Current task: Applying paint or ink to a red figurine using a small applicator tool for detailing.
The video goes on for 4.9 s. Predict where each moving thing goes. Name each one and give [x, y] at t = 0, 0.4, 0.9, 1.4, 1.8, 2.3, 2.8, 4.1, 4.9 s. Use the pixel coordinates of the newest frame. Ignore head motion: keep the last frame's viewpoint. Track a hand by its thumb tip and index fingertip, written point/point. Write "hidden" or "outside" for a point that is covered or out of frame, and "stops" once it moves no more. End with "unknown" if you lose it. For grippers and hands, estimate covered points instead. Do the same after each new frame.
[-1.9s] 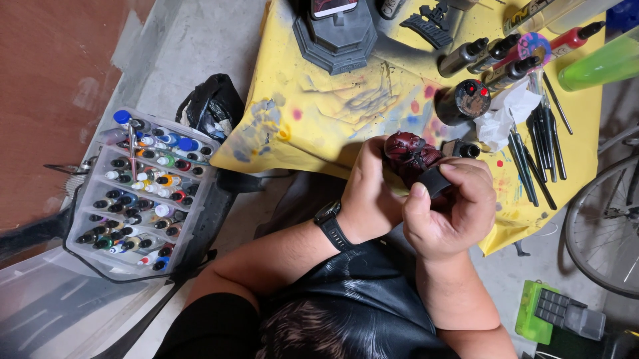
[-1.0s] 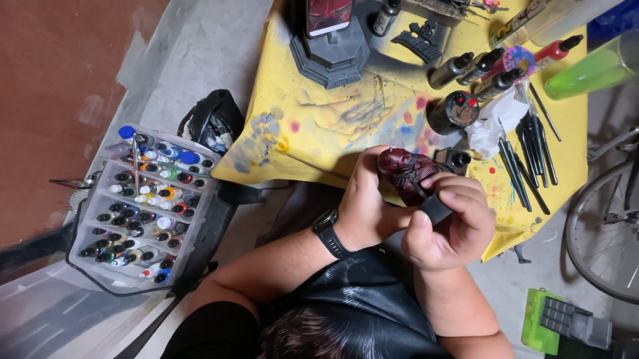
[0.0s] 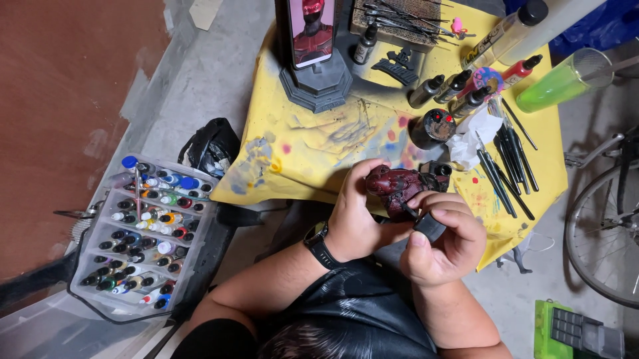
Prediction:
dark red figurine: [397, 190] [397, 193] [401, 196] [402, 200] [402, 205] [399, 214] [402, 232] stops
black square cap with applicator brush: [430, 227] [441, 219] [444, 216] [442, 221] [443, 224] [467, 211] [479, 196] [462, 192] [461, 191]
left hand: [416, 224]/[379, 162] [416, 228]/[389, 175] [413, 226]/[393, 185] [411, 227]/[401, 186] [410, 230]/[400, 185] [397, 233]/[397, 182] [398, 242]/[406, 197] stops
right hand: [413, 232]/[435, 214] [428, 224]/[447, 207] [432, 222]/[453, 204] [429, 228]/[450, 210] [429, 229]/[450, 211] [457, 221]/[477, 198] [480, 205]/[482, 184] [459, 198]/[463, 180] [457, 198]/[462, 181]

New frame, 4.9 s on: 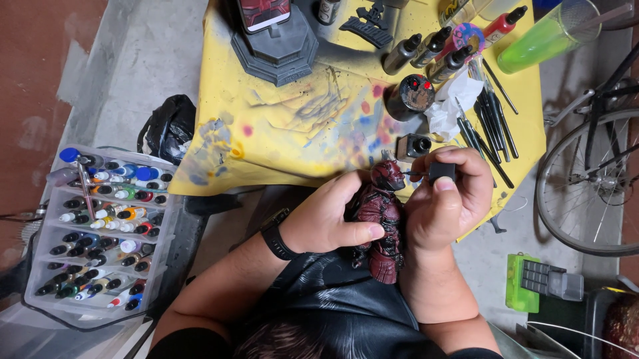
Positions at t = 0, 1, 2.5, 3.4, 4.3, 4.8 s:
dark red figurine: [379, 219] [379, 220] [375, 228] [362, 216] [272, 147] [280, 151]
black square cap with applicator brush: [442, 173] [444, 173] [461, 209] [465, 199] [436, 176] [437, 177]
left hand: [380, 231]/[383, 184] [380, 231]/[383, 184] [365, 240]/[392, 184] [343, 219]/[380, 173] [249, 176]/[282, 77] [263, 180]/[291, 86]
right hand: [438, 180]/[444, 160] [441, 180]/[446, 160] [461, 220]/[463, 199] [466, 212]/[468, 186] [437, 184]/[436, 166] [438, 188]/[437, 167]

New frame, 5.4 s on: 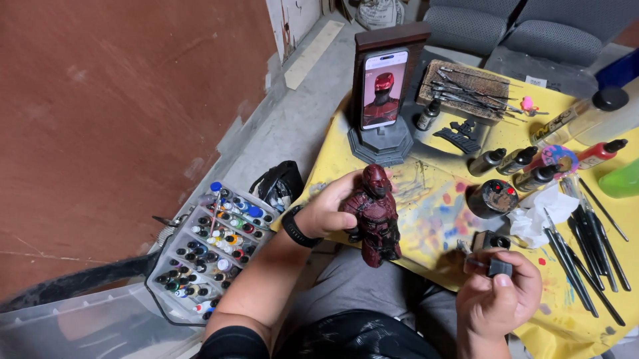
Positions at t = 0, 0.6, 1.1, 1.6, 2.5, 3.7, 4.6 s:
dark red figurine: [375, 216] [385, 206] [359, 179] [360, 192] [300, 184] [267, 180] [298, 204]
black square cap with applicator brush: [499, 268] [484, 251] [486, 256] [498, 278] [491, 289] [483, 285] [483, 286]
left hand: [356, 219]/[384, 173] [358, 200]/[395, 172] [360, 180]/[356, 150] [337, 198]/[378, 157] [277, 195]/[312, 145] [252, 187]/[267, 144] [295, 215]/[291, 163]
right hand: [500, 277]/[500, 260] [486, 259]/[483, 243] [488, 265]/[485, 248] [498, 288]/[496, 266] [491, 302]/[490, 276] [483, 298]/[482, 274] [484, 299]/[483, 274]

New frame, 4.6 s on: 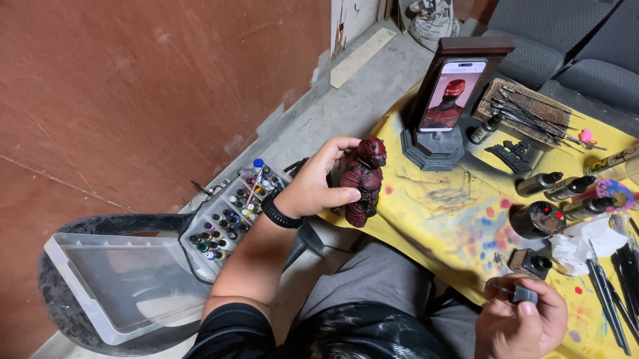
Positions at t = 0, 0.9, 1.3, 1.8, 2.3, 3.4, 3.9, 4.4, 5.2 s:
dark red figurine: [361, 182] [367, 186] [369, 192] [384, 209] [443, 198] [538, 171] [538, 172] [540, 169] [538, 160]
black square cap with applicator brush: [524, 295] [525, 297] [526, 296] [527, 296] [530, 300] [560, 303] [554, 297] stops
left hand: [359, 192]/[362, 144] [364, 199]/[366, 149] [364, 206]/[375, 154] [358, 209]/[403, 175] [421, 190]/[468, 168] [522, 153]/[577, 148] [521, 156]/[573, 150] [526, 151]/[573, 144] [522, 148]/[561, 130]
right hand: [524, 307]/[525, 284] [525, 307]/[524, 285] [526, 307]/[525, 285] [525, 307]/[526, 286] [532, 308]/[531, 289] [563, 311]/[562, 292] [555, 305]/[553, 287] stops

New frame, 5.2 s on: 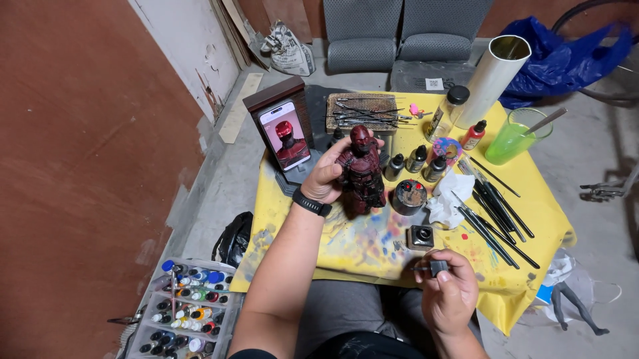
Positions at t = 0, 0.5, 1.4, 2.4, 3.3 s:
dark red figurine: [362, 169] [345, 202] [342, 206] [391, 289] [394, 299]
black square cap with applicator brush: [438, 267] [434, 277] [435, 282] [467, 305] [453, 287]
left hand: [340, 169]/[369, 136] [333, 212]/[335, 165] [322, 219]/[331, 172] [367, 298]/[385, 243] [370, 295]/[394, 256]
right hand: [442, 274]/[435, 259] [438, 282]/[431, 266] [438, 287]/[433, 271] [470, 320]/[468, 292] [457, 300]/[452, 275]

